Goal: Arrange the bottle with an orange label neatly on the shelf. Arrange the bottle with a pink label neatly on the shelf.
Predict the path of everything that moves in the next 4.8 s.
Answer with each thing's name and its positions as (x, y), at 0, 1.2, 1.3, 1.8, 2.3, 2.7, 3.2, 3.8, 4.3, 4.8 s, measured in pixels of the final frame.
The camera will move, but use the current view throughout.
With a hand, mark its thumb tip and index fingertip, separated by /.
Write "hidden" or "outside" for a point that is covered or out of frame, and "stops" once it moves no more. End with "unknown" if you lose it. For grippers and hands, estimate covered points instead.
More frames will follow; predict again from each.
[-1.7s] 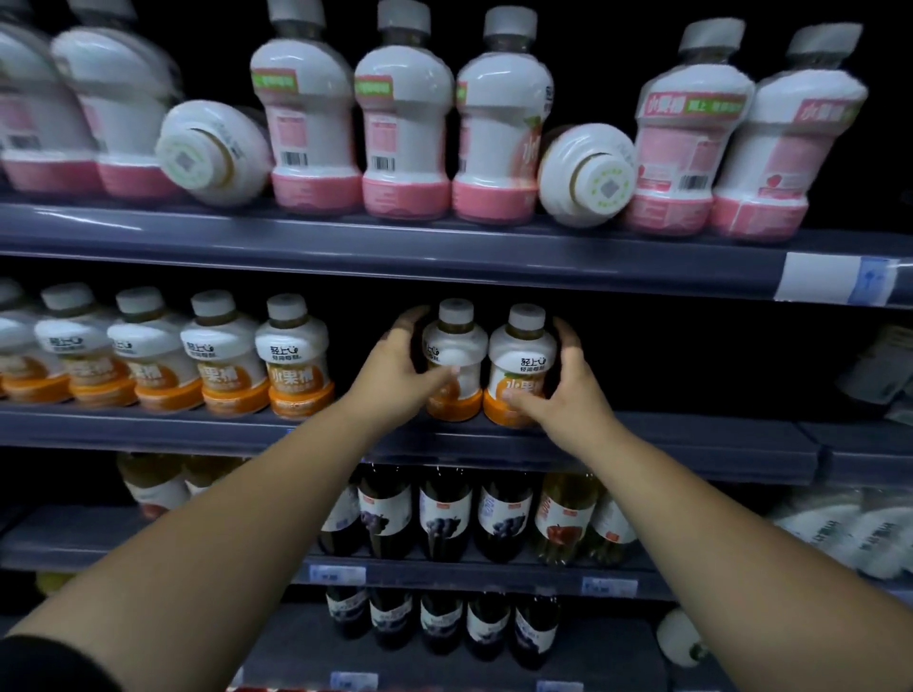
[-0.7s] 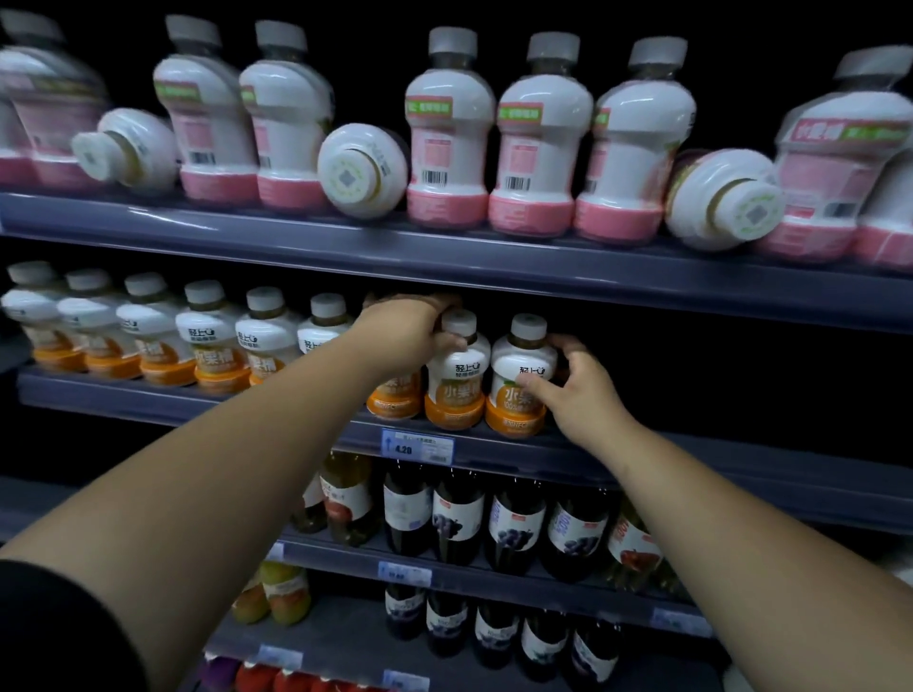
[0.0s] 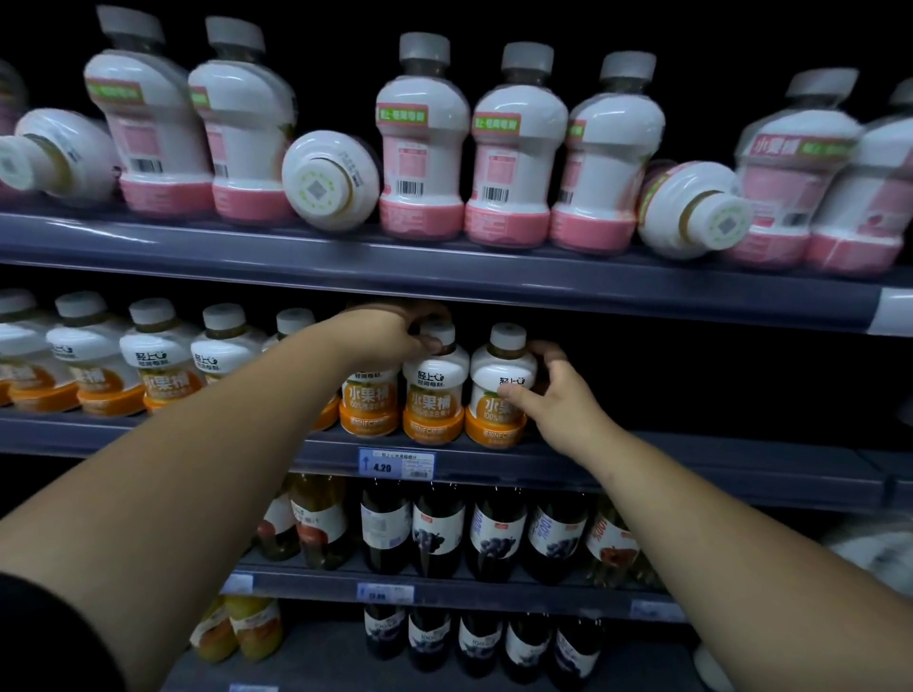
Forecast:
white bottle with orange label: (501, 387) (492, 405) stops
white bottle with pink label: (873, 185) (873, 185) (873, 185) (871, 191) outside outside outside outside outside outside
white bottle with pink label: (789, 174) (789, 174) (789, 174) (779, 183) (819, 192) (817, 191) (813, 196) (863, 189) (908, 181) (909, 170)
left hand: (442, 339)/(448, 310) outside outside (866, 118)/(842, 53) (895, 230)/(808, 109) (901, 234)/(796, 141) (870, 240)/(801, 171) outside/(844, 194) outside/(861, 112) (882, 197)/(911, 45)
right hand: (498, 385)/(516, 343) outside outside (859, 205)/(885, 130) outside outside outside outside outside (886, 193)/outside

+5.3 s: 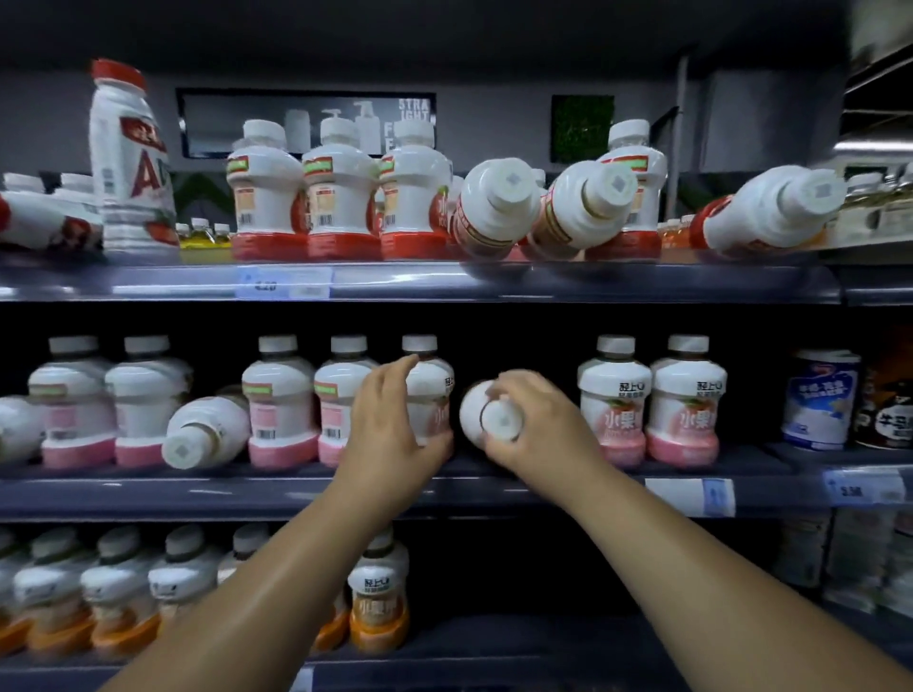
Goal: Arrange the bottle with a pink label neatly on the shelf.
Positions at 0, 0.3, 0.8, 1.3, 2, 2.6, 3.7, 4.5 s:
white bottle with pink label: (489, 414) (492, 402) (508, 398) (531, 399) (544, 403) stops
white bottle with pink label: (424, 395) (423, 395) (443, 391) (461, 401) (475, 401) (461, 401) stops
white bottle with pink label: (345, 401) (345, 401) (345, 401) (345, 401) (345, 401) (345, 401) (369, 402) (391, 399)
white bottle with pink label: (280, 402) (280, 402) (280, 402) (280, 402) (280, 402) (280, 402) (298, 385) (324, 401)
left hand: (449, 435)/(414, 357) (449, 437)/(414, 359) (481, 422)/(405, 359) (490, 442)/(445, 399) (497, 439)/(463, 401) (434, 442)/(407, 379) (343, 418)/(280, 368) (335, 437)/(319, 404)
right hand: (484, 439)/(488, 398) (467, 380)/(493, 332) (477, 439)/(539, 357) (498, 438)/(557, 353) (533, 430)/(589, 368) (467, 442)/(482, 393) (333, 445)/(416, 369) (359, 449)/(430, 378)

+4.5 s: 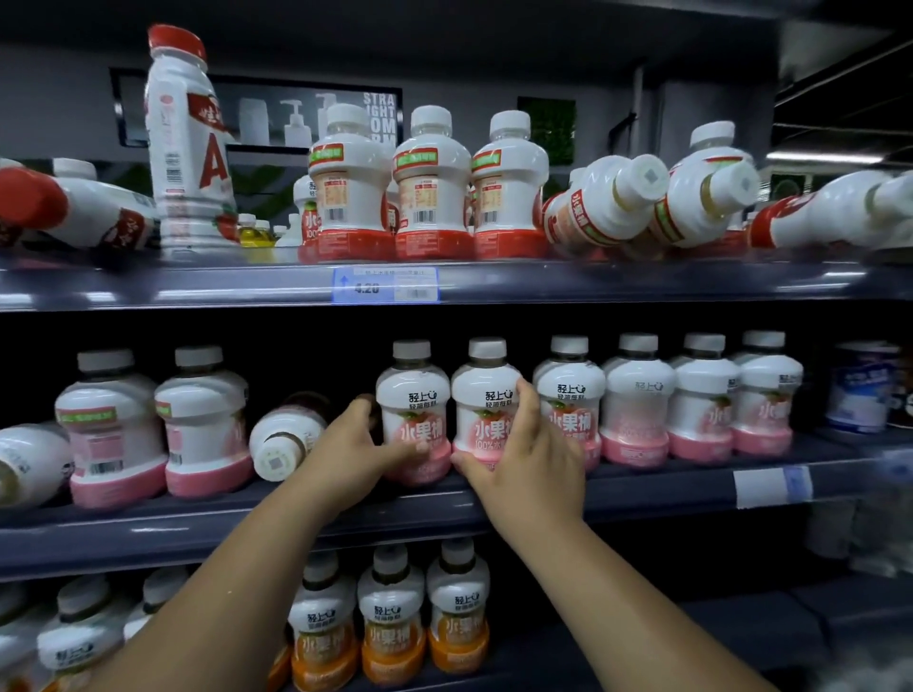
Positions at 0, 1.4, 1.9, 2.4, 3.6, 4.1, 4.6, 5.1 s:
white bottle with pink label: (486, 407) (530, 408) stops
white bottle with pink label: (414, 412) (277, 431) stops
white bottle with pink label: (290, 441) (290, 441) (285, 437) (268, 423) (297, 419) (275, 418) (289, 428) (289, 428)
white bottle with pink label: (203, 424) (203, 424) (203, 424) (193, 416) (261, 419) (268, 420) (309, 422) (309, 422)
left hand: (434, 450)/(397, 415) (301, 488)/(288, 419) (216, 490)/(216, 422) (189, 465)/(189, 406) (271, 461)/(253, 411) (275, 456)/(272, 425) (17, 480)/(21, 408) outside/(8, 435)
right hand: (452, 461)/(526, 383) (320, 508)/(338, 425) (278, 467)/(291, 410) (246, 376)/(300, 345) (300, 439)/(378, 366) (295, 450)/(345, 384) (91, 462)/(132, 384) (70, 475)/(189, 376)

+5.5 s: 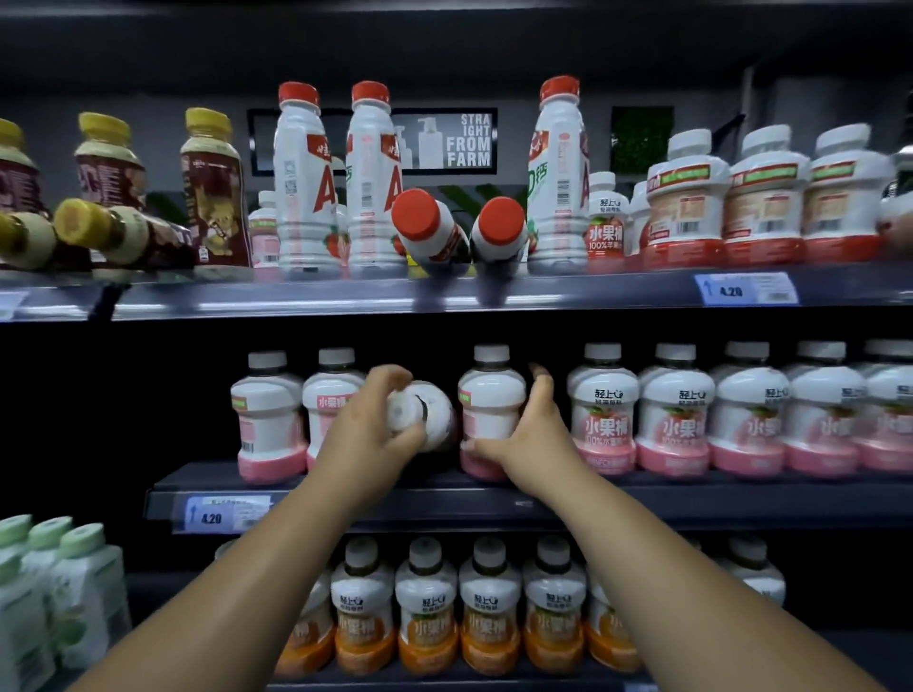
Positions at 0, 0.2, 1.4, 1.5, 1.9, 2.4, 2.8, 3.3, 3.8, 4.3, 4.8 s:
white bottle with pink label: (492, 412) (504, 412) (511, 410) (515, 409) (531, 412) (531, 412) (540, 415) stops
white bottle with pink label: (418, 417) (436, 411) (442, 413) (445, 412) (460, 412) stops
left hand: (422, 422)/(415, 381) (434, 373)/(415, 346) (478, 452)/(419, 387) (474, 450)/(420, 397) (474, 452)/(439, 413) (485, 467)/(444, 388) (465, 534)/(446, 448) (292, 491)/(286, 426) (281, 442)/(255, 359) (282, 445)/(236, 361) (285, 458)/(253, 375)
right hand: (462, 445)/(532, 366) (478, 442)/(541, 364) (478, 457)/(531, 371) (486, 460)/(531, 371) (511, 461)/(548, 384) (519, 501)/(524, 422) (497, 540)/(499, 453) (337, 489)/(348, 407) (308, 440)/(350, 351) (319, 449)/(376, 354) (311, 456)/(378, 362)

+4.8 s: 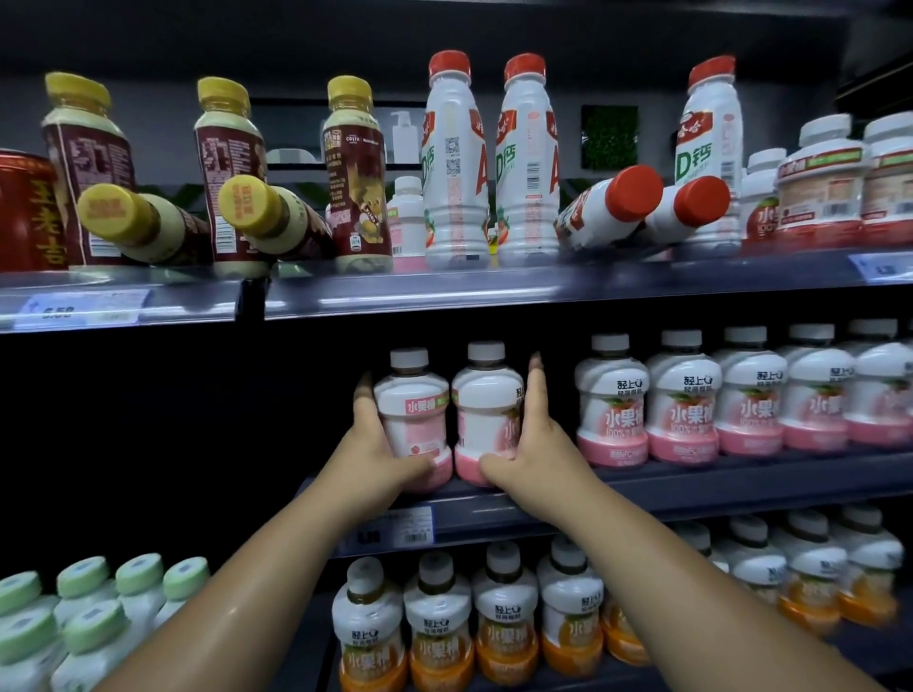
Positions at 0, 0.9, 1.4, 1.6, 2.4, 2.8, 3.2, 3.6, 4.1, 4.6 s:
white bottle with pink label: (488, 414) (520, 409) (542, 407) (546, 409) (559, 409) (559, 409) hidden hidden hidden hidden
white bottle with pink label: (412, 419) (436, 416) (472, 412) (479, 414) (570, 423) hidden hidden hidden hidden hidden
left hand: (448, 462)/(380, 375) (476, 461)/(406, 392) (513, 464)/(430, 384) (513, 459)/(438, 386) (849, 544)/(784, 441) outside outside outside outside outside
right hand: (473, 458)/(536, 353) (492, 457)/(560, 364) (524, 456)/(582, 383) (532, 470)/(577, 396) outside outside outside outside outside outside

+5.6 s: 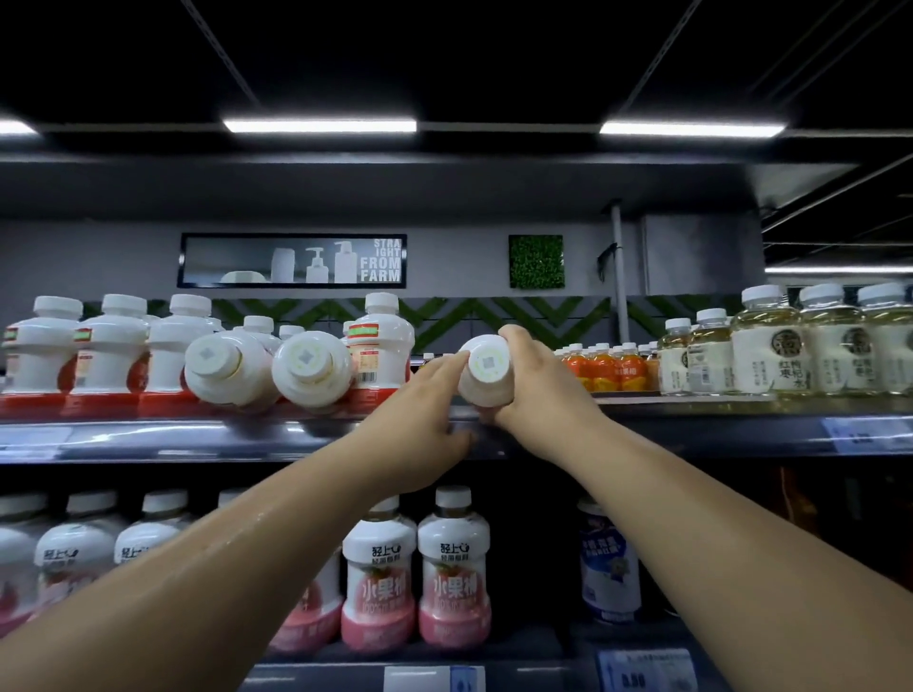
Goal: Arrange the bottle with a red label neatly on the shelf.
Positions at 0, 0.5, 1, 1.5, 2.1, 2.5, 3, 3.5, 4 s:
white bottle with red label: (486, 372) (444, 355) (447, 358) (454, 356) (456, 358) (458, 356) stops
white bottle with red label: (379, 352) (381, 350) (389, 355) (393, 357) (396, 357) (397, 358) stops
left hand: (474, 429)/(484, 343) (412, 396)/(396, 314) (425, 373)/(363, 300) (404, 385)/(372, 337) (404, 395)/(379, 342) (416, 395)/(377, 341) (420, 395)/(377, 344) (421, 395)/(385, 351) (417, 393)/(382, 344)
right hand: (484, 410)/(497, 333) (415, 378)/(467, 315) (441, 379)/(497, 332) (435, 395)/(475, 333) (441, 394)/(496, 325) (430, 399)/(485, 330) (424, 399)/(485, 339) (428, 400)/(485, 338) (432, 398)/(487, 348)

